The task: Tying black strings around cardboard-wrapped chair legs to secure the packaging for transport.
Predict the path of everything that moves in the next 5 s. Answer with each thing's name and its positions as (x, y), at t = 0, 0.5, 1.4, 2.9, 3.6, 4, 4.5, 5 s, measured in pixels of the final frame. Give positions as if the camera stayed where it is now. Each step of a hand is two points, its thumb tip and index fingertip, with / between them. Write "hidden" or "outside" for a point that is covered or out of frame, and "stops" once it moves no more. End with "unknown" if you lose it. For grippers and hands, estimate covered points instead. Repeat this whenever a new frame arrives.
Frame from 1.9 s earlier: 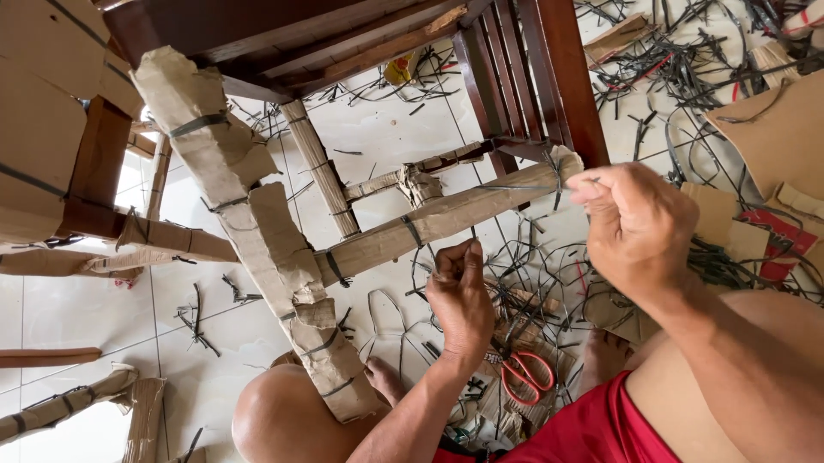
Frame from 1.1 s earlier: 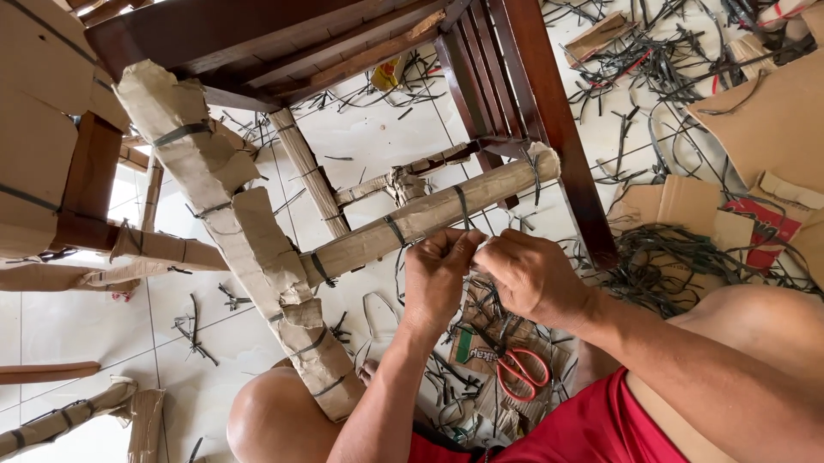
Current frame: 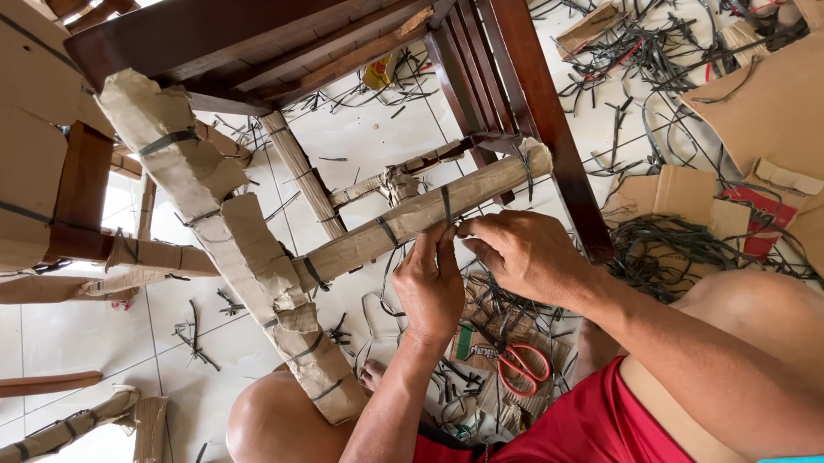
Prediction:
black string: (451, 221) (448, 219) (459, 226) (462, 211) (474, 218) (484, 205) (473, 209) (464, 215)
left hand: (445, 232)/(454, 227) (455, 229)/(458, 219) (462, 238)/(470, 227) (462, 213)/(482, 220) (511, 272)/(503, 272) (500, 234)/(513, 255) (451, 214)/(470, 240) (423, 205)/(450, 229)
right hand: (473, 241)/(469, 238) (494, 226)/(484, 218) (481, 229)/(479, 234) (468, 223)/(460, 232) (491, 216)/(485, 236) (501, 206)/(501, 224) (492, 185)/(492, 207) (478, 228)/(469, 240)

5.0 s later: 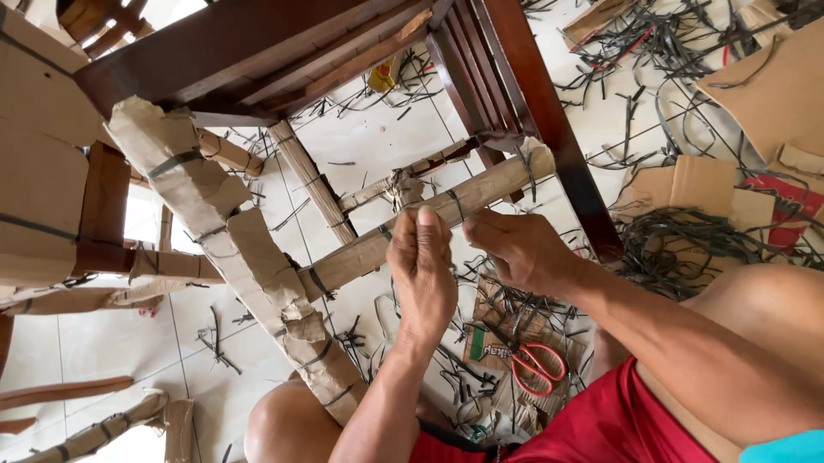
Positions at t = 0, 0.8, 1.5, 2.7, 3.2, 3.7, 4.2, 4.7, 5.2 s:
left hand: (416, 212)/(445, 235) (468, 244)/(479, 267) (448, 251)/(460, 253) (473, 234)/(478, 224) (460, 233)/(477, 241) (463, 231)/(475, 252) (458, 226)/(475, 242) (461, 225)/(479, 241) (453, 223)/(475, 240)
right hand: (478, 231)/(469, 243) (486, 228)/(486, 242) (485, 226)/(485, 241) (483, 219)/(486, 232) (471, 214)/(466, 218) (474, 222)/(465, 219) (475, 224)/(464, 222) (479, 215)/(475, 218) (480, 216)/(464, 215)

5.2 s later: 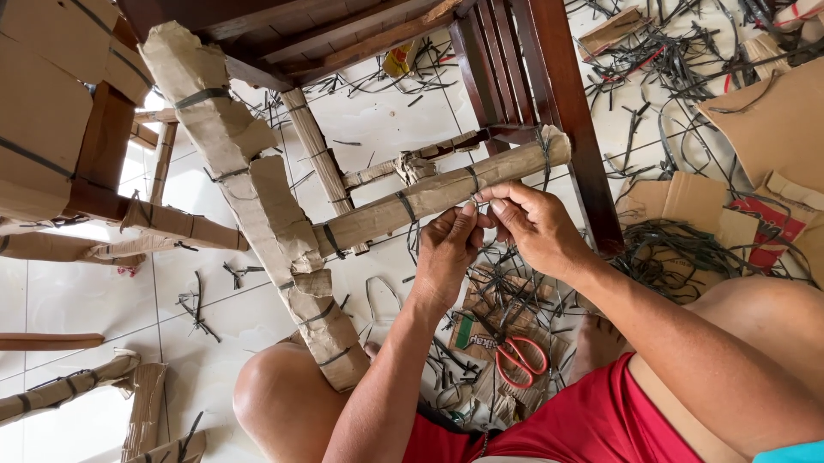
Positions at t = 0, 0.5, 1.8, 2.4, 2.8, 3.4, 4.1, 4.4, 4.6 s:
left hand: (469, 206)/(488, 226) (472, 208)/(487, 229) (473, 212)/(487, 229) (459, 219)/(465, 214) (471, 219)/(478, 221) stops
right hand: (497, 202)/(481, 201) (488, 210)/(479, 204) (489, 201)/(485, 204) (499, 210)/(485, 205) (494, 222)/(472, 209) (492, 219)/(481, 208) (497, 201)/(503, 194) (478, 206)/(472, 203) (481, 200)/(475, 213)

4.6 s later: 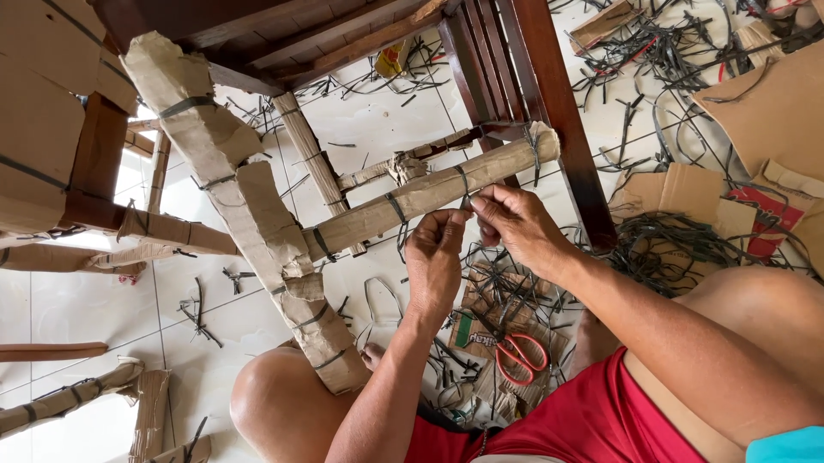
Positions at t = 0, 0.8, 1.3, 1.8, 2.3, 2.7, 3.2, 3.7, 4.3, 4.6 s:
left hand: (457, 212)/(469, 219) (465, 222)/(484, 207) (468, 222)/(481, 197) (469, 217)/(475, 205) (467, 219)/(475, 209) (465, 217)/(470, 209) (466, 209)/(473, 209) (466, 212)/(455, 212) stops
right hand: (474, 199)/(469, 212) (468, 202)/(470, 233) (486, 213)/(478, 224) (486, 197)/(483, 196) (483, 202)/(476, 197) (480, 205)/(482, 204) (479, 201)/(477, 197) (479, 203)/(475, 202) (474, 216)/(470, 210) (476, 213)/(471, 211)

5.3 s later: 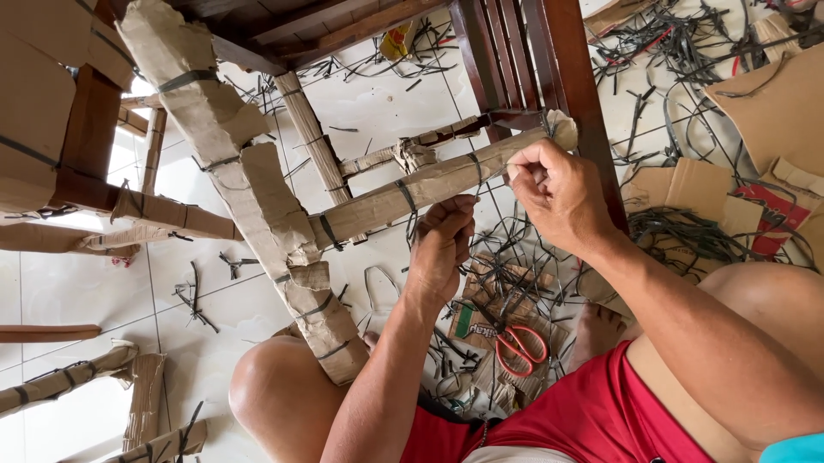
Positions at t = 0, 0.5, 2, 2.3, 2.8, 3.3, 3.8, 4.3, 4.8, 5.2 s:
red-handled scissors: (509, 338) (509, 338) hidden (523, 316) (573, 273) (533, 257) (512, 240) (531, 260) (504, 269) (488, 250)
black string: (480, 186) (483, 198) (434, 207) (461, 184) (471, 188) (473, 185) (476, 182) (459, 181) stops
left hand: (468, 208)/(472, 202) (473, 218)/(486, 213) (431, 242)/(457, 235) (463, 238)/(444, 206) (466, 224)/(465, 223) (471, 228)/(479, 230) (473, 231)/(481, 228) (436, 245)/(402, 228) (416, 251)/(436, 268) (415, 249)/(429, 267)
right hand: (517, 173)/(514, 171) (505, 218)/(508, 219) (516, 332)/(512, 324) (542, 321)/(540, 298) (614, 326)/(590, 253) (571, 303)/(552, 231) (544, 257)/(535, 214) (568, 289)/(546, 247) (545, 278)/(523, 249) (531, 284)/(501, 234)

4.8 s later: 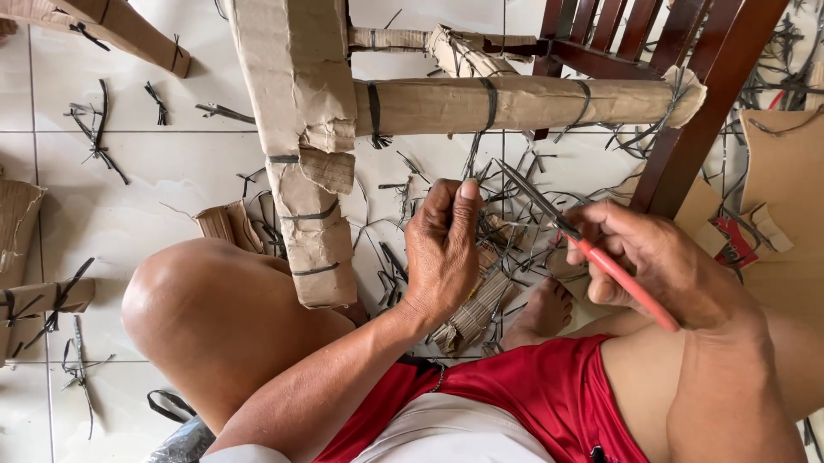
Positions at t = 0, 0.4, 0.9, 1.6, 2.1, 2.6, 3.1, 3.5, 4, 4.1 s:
red-handled scissors: (586, 247) (573, 215) (549, 199) (559, 201) (538, 174) (536, 170) (572, 229) (531, 224) (526, 211) (525, 210)
left hand: (471, 187)/(477, 214) (469, 184)/(471, 212) (468, 185)/(472, 210) (471, 199)/(481, 222) (481, 202)/(492, 225) (482, 200)/(492, 226) (477, 198)/(491, 217) (495, 195)/(509, 224) stops
right hand: (602, 268)/(572, 225) (570, 267)/(556, 199) (537, 235)/(528, 182) (551, 229)/(547, 203) (531, 179)/(506, 173) (512, 188)/(512, 172) (598, 239)/(534, 231) (595, 191)/(503, 274) (581, 173)/(503, 259) (576, 169)/(501, 256)

